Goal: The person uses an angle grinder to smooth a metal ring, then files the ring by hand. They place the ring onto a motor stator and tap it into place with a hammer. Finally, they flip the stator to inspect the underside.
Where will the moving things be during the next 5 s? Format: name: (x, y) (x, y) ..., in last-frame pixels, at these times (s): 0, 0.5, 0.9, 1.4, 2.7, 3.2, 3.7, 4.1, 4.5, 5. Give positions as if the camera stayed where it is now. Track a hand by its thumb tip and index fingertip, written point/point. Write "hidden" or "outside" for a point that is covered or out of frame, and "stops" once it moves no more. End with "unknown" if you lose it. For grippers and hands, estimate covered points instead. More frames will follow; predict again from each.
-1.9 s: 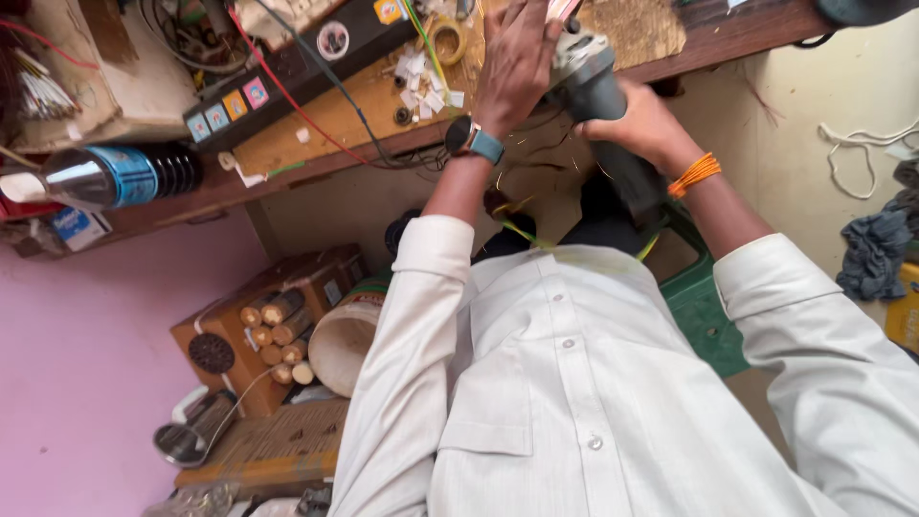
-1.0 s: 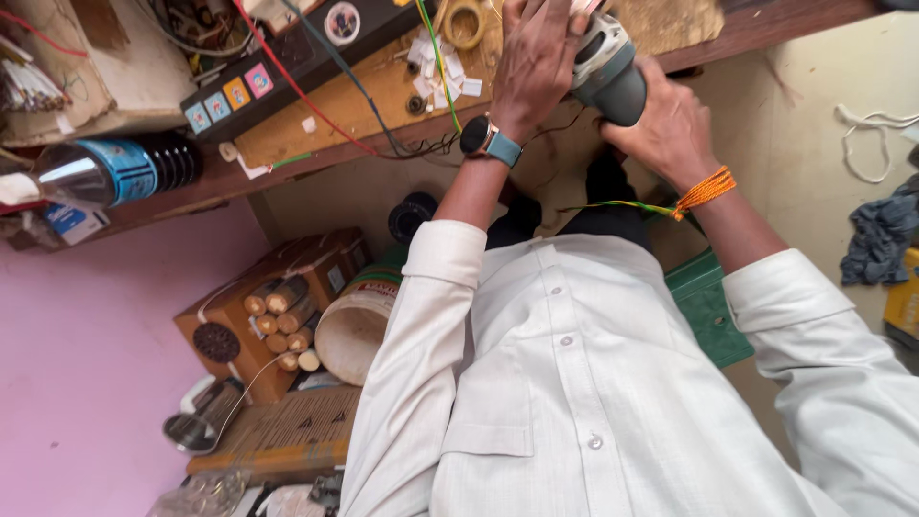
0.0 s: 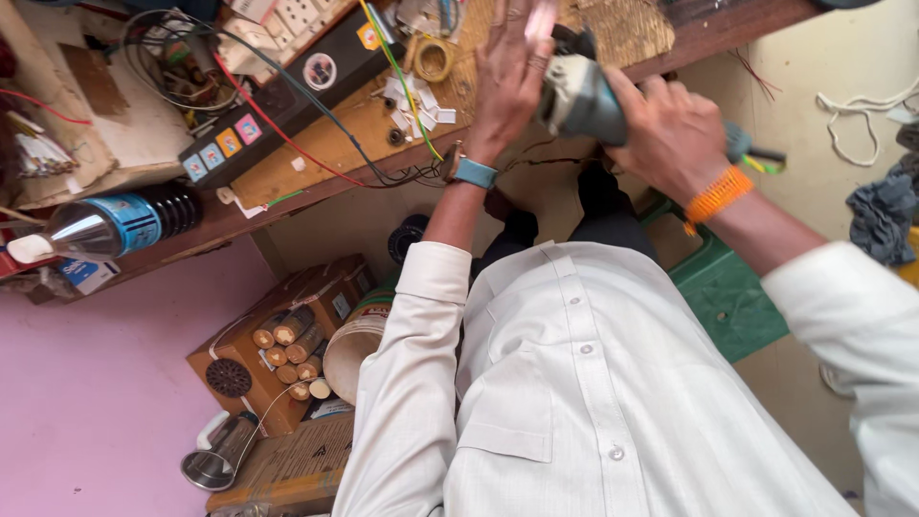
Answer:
grey angle grinder: (610, 109) (598, 124) (588, 115) (588, 115) (598, 120) (604, 135) (594, 153) (589, 135) (591, 166) (782, 134)
copper-coloured metal ring: (541, 26) (542, 41) (553, 55) (556, 65) (531, 57) (540, 66) (540, 73) (547, 81) (548, 75) (509, 40)
left hand: (551, 43)/outside (547, 52)/(544, 18) (547, 67)/(542, 19) (556, 75)/(556, 30) (535, 66)/(524, 19) (550, 75)/(560, 46) (551, 88)/(556, 64) (552, 93)/(560, 70) (546, 93)/(558, 68) (533, 44)/(500, 7)
right hand: (613, 142)/(612, 69) (570, 139)/(572, 123) (578, 146)/(596, 98) (593, 140)/(612, 85) (607, 160)/(605, 83) (576, 159)/(583, 124) (570, 159)/(573, 139) (582, 158)/(594, 113) (581, 159)/(567, 163) (786, 162)/(723, 142)

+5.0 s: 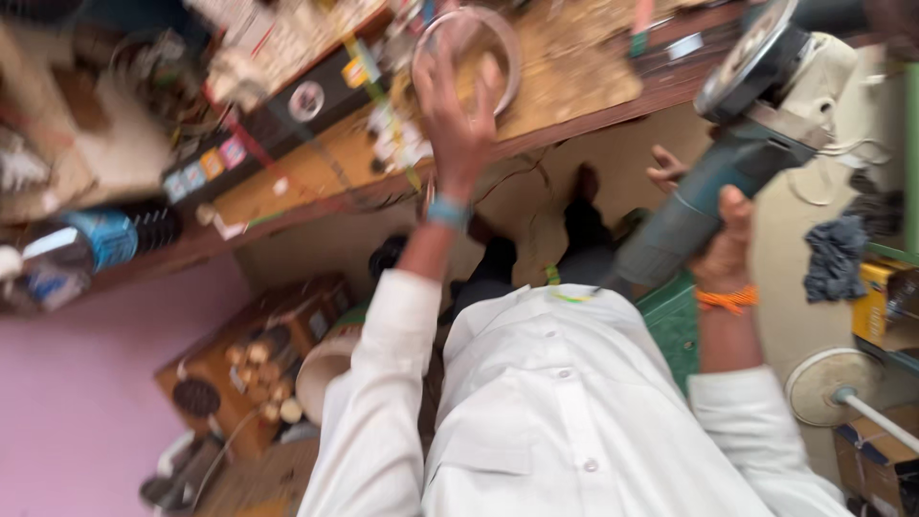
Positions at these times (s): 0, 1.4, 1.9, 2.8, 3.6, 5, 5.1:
grey angle grinder: (725, 165) (443, 158) (457, 69) (450, 84) stops
copper-coloured metal ring: (467, 65) (571, 62) (562, 68) stops
green plastic stool: (669, 327) (669, 327) (708, 272) (799, 275) hidden hidden hidden
left hand: (492, 70)/(461, 34) (481, 194)/(427, 180) (475, 99)/(433, 81) (517, 157)/(517, 151) (593, 222)/(577, 213) (513, 225)/(512, 219) (520, 226)/(519, 219)
right hand: (730, 192)/(673, 171) (599, 115)/(601, 82) (730, 263)/(728, 255) (751, 217)/(740, 217) (819, 166)/(804, 165) (739, 243)/(732, 237) (739, 246)/(734, 240)

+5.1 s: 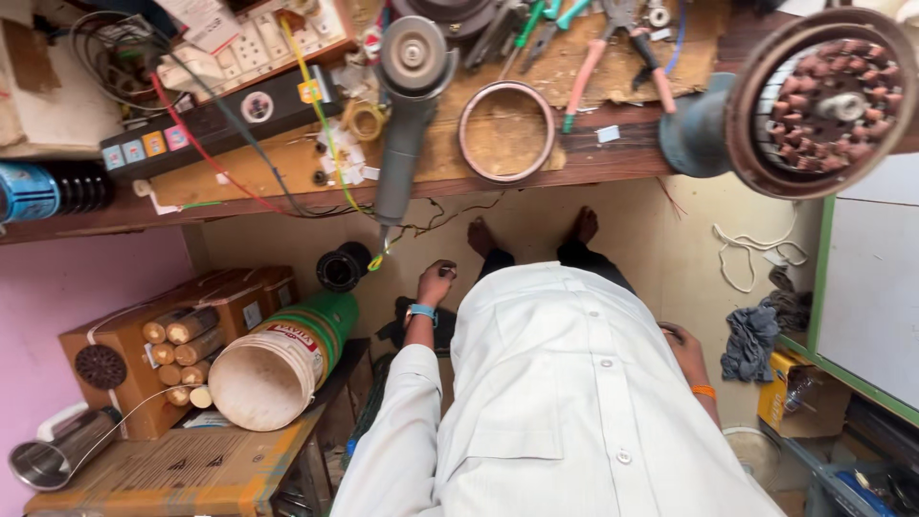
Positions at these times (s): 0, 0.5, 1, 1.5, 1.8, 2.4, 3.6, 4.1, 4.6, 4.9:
small brown sandpaper piece: hidden hidden hidden hidden hidden (506, 52) (559, 160) (670, 232) (651, 254) (627, 219)
left hand: (462, 258)/(464, 251) (483, 245)/(481, 237) (491, 263)/(487, 257) (502, 68)/(485, 49) (528, 49)/(503, 25) (504, 60)/(496, 26) (519, 162)/(519, 148) (484, 117)/(462, 93) (518, 126)/(499, 82) (506, 128)/(484, 79)
right hand: (653, 316)/(651, 309) (685, 280)/(678, 273) (687, 265)/(678, 261) (700, 265)/(691, 259) (695, 287)/(686, 282) (692, 294)/(683, 287) (559, 159)/(558, 149) (681, 230)/(669, 221) (655, 250)/(644, 245) (630, 224)/(622, 220)

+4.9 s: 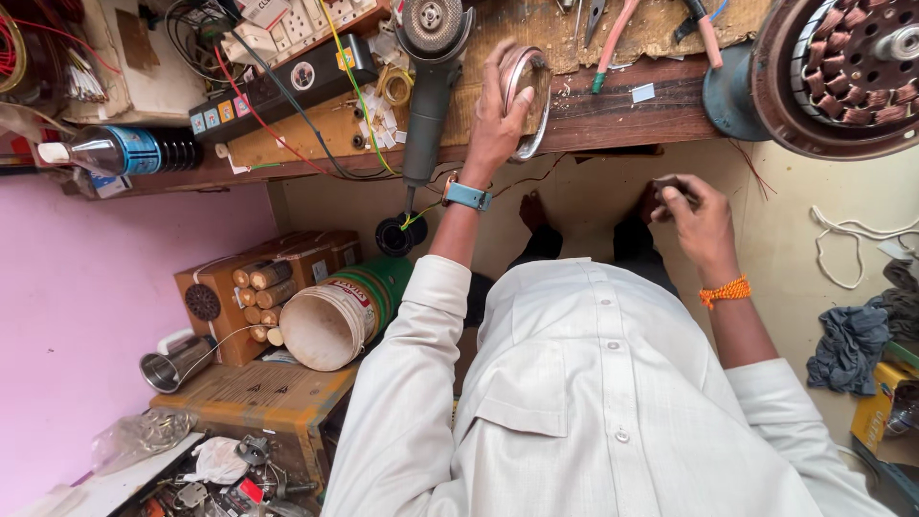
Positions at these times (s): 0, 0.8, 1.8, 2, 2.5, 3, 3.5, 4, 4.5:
copper-coloured metal ring: (526, 101) (508, 86) (516, 101) (507, 103) (519, 78) (538, 75) (534, 110) (529, 91) (538, 75)
small brown sandpaper piece: (666, 188) (633, 168) (540, 161) (524, 160) (579, 129) (567, 102) (573, 113) (579, 124) hidden
left hand: (531, 89)/(509, 37) (519, 71)/(506, 41) (526, 90)/(515, 81) (514, 95)/(501, 77) (518, 81)/(513, 38) (547, 89)/(531, 53) (540, 121)/(533, 91) (534, 111)/(512, 67) (543, 89)/(534, 63)
right hand: (668, 193)/(662, 188) (630, 173)/(627, 164) (537, 113)/(532, 108) (514, 168)/(519, 163) (580, 127)/(576, 122) (581, 111)/(564, 106) (549, 146)/(539, 138) (578, 122)/(572, 113) (547, 98)/(550, 97)

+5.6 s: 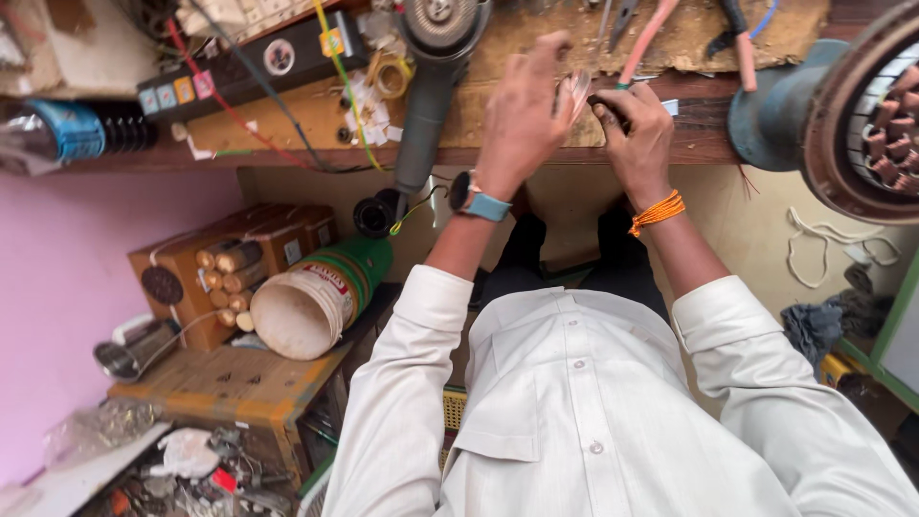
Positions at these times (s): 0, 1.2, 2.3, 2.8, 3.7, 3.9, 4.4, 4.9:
copper-coloured metal ring: (573, 98) (558, 87) hidden (550, 107) (544, 109) (542, 109) (539, 110) (531, 110)
small brown sandpaper piece: (605, 106) hidden hidden (557, 171) (545, 164) (542, 163) (535, 159) (609, 94)
left hand: (563, 86)/(562, 43) (559, 100)/(552, 59) unknown
right hand: (598, 111)/(600, 97) (560, 123)/(555, 115) unknown

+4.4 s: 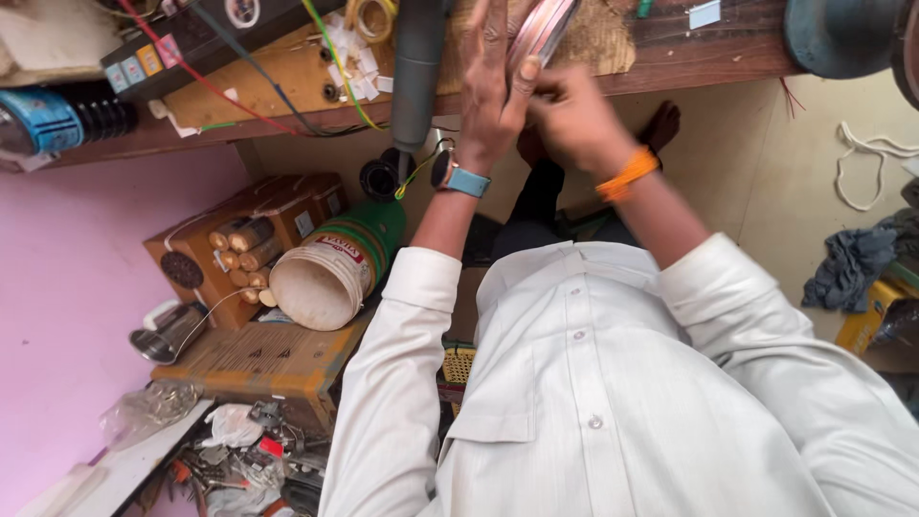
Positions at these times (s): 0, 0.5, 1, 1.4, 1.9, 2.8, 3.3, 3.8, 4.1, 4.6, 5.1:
copper-coloured metal ring: (543, 32) (534, 31) (741, 116) outside outside outside outside outside outside outside outside
small brown sandpaper piece: (543, 92) (625, 3) hidden hidden hidden hidden hidden hidden hidden hidden hidden
motor stator in round brown housing: (905, 43) (905, 43) (905, 43) (905, 43) (905, 43) outside outside outside outside outside outside
left hand: (532, 61)/outside (524, 42)/outside (684, 106)/(711, 34) outside outside outside outside outside outside outside outside
right hand: (534, 82)/(525, 69) (624, 8)/outside (858, 180)/(826, 85) outside outside outside outside outside outside outside outside

